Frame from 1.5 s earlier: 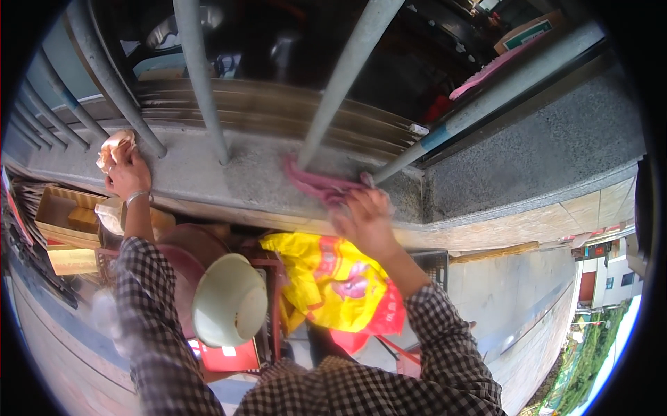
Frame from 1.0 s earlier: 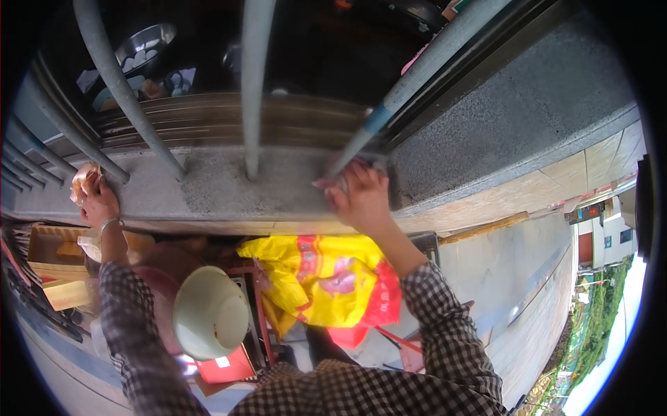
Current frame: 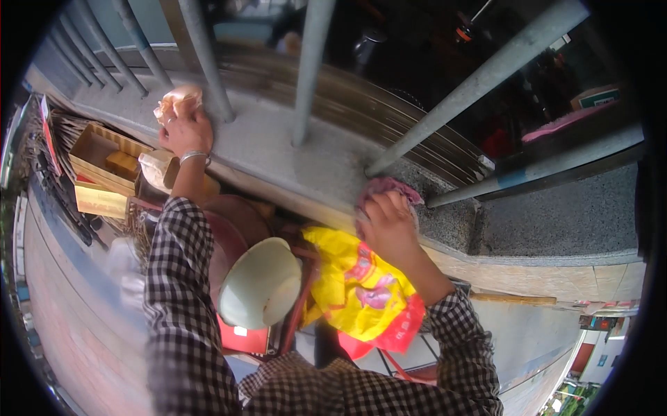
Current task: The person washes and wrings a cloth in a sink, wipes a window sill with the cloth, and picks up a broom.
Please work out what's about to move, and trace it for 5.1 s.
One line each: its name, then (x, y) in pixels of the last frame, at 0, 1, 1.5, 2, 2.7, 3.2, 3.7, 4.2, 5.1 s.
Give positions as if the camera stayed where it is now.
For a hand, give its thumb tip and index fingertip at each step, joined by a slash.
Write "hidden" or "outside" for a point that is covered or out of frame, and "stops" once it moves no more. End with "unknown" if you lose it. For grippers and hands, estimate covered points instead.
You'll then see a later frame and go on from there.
pink and grey cloth: (388, 194) (290, 109) (275, 123) (394, 197) (452, 222) (393, 190) (459, 222) (352, 181) (269, 142)
crumpled peach plastic bag: (178, 105) (191, 99) (190, 103) (180, 104) (181, 100) (172, 104) (179, 102) (184, 100) (187, 105)
right hand: (367, 219)/(368, 211) (250, 127)/(257, 117) (232, 142)/(236, 128) (379, 228)/(387, 205) (429, 243)/(440, 227) (369, 201)/(380, 183) (450, 232)/(453, 227) (334, 207)/(332, 191) (257, 159)/(252, 146)

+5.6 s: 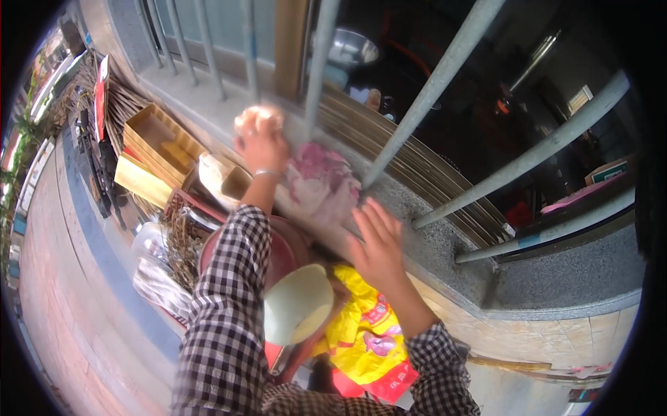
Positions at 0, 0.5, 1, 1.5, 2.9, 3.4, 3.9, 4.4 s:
pink and grey cloth: (322, 182) (322, 182) (322, 182) (319, 166) (297, 136) (280, 131) (277, 144) (239, 121)
crumpled peach plastic bag: (260, 120) (252, 120) (487, 263) (487, 281) stops
left hand: (273, 132)/(269, 121) (253, 130)/(252, 125) (486, 300)/(502, 281) (329, 173)/(329, 153) (293, 137)/(293, 132) (288, 140)/(295, 128) (278, 144)/(274, 136) (241, 111)/(246, 106)
right hand: (353, 236)/(357, 212) (414, 246)/(423, 240) (407, 241)/(413, 240) (416, 245)/(421, 238) (423, 251)/(431, 241) stops

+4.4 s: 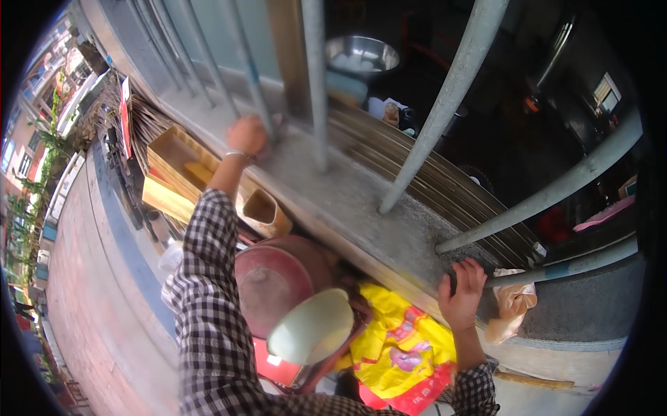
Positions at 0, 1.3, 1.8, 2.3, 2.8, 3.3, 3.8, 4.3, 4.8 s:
pink and grey cloth: (261, 140) (280, 155) (286, 139) (378, 219) (357, 187) (376, 206) (396, 226) (416, 247) (279, 152)
left hand: (261, 131)/(267, 125) (304, 147)/(303, 144) (293, 141)/(288, 141) (383, 224)/(378, 215) (362, 195)/(353, 189) (356, 197)/(361, 183) unknown
right hand: (450, 278)/(457, 267) (446, 270)/(453, 261) (442, 273)/(451, 263) (448, 275)/(455, 264) (448, 273)/(456, 267) (406, 251)/(409, 238) (416, 252)/(424, 241) (452, 262)/(456, 257) (449, 267)/(454, 262)

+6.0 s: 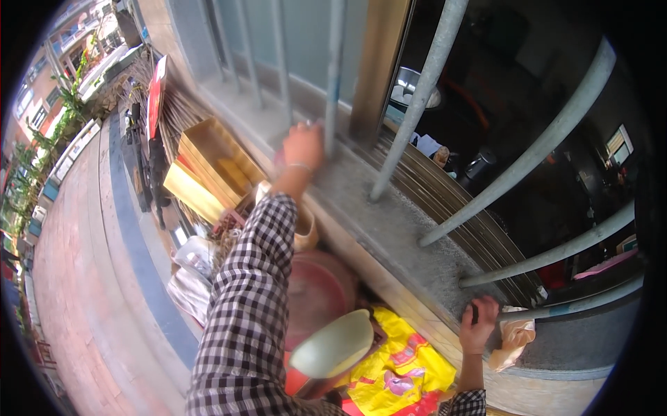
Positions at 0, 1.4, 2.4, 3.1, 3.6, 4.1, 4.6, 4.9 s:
pink and grey cloth: (292, 146) (353, 84) (344, 171) hidden hidden hidden (308, 191) (217, 253)
left hand: (317, 138)/(319, 128) (364, 122)/(357, 105) (335, 190)/(349, 180) (319, 185)/(319, 180) unknown
right hand: (470, 309)/(475, 302) (464, 307)/(471, 302) (463, 306)/(469, 301) (448, 292)/(455, 290) (445, 292)/(449, 290) (476, 293)/(481, 287) stops

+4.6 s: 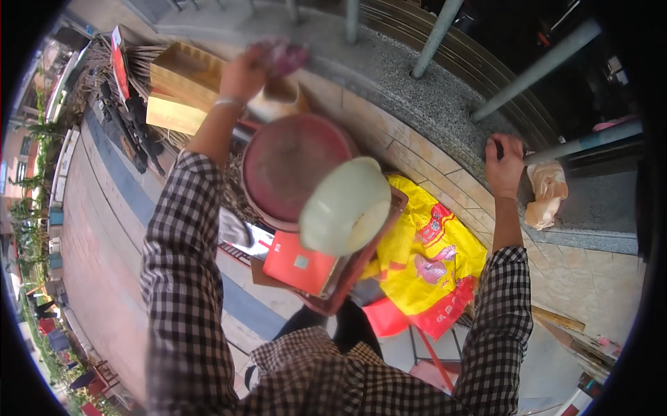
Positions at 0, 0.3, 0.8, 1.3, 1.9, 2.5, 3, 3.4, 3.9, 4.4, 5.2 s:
pink and grey cloth: (281, 57) (200, 146) (172, 296) (170, 304) (156, 305) (126, 231) (170, 38) (236, 20) (234, 20) (218, 15) (240, 23)
left hand: (259, 63)/(256, 51) (175, 160)/(174, 144) (161, 286)/(168, 284) (155, 305)/(160, 297) (144, 306)/(144, 298) (117, 227)/(119, 219) (166, 47)/(165, 34) (251, 19)/(254, 15) (248, 18)/(254, 4) (218, 7)/(218, 2) (250, 16)/(248, 11)
right hand: (487, 140)/(490, 136) (488, 143)/(492, 138) (565, 173)/(580, 159) (394, 308)/(399, 297) (368, 185)/(382, 163) (336, 42)/(349, 37) (344, 47)/(353, 41) (337, 46)/(344, 39) (331, 46)/(340, 39) (332, 45)/(341, 39) (319, 42)/(330, 39)

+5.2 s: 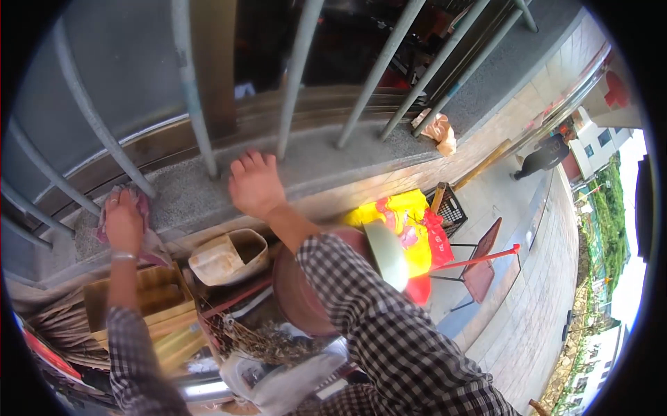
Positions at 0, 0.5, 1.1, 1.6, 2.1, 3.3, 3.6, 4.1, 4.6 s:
pink and grey cloth: (128, 218) (137, 223) (147, 219) (103, 249) (175, 214) (92, 233) (104, 235) (83, 68) (153, 195)
left hand: (132, 204)/(125, 199) (131, 220)/(128, 205) (158, 208)/(153, 202) (98, 239)/(91, 229) (191, 218)/(185, 202) (91, 214)/(87, 209) (126, 227)/(118, 218) unknown

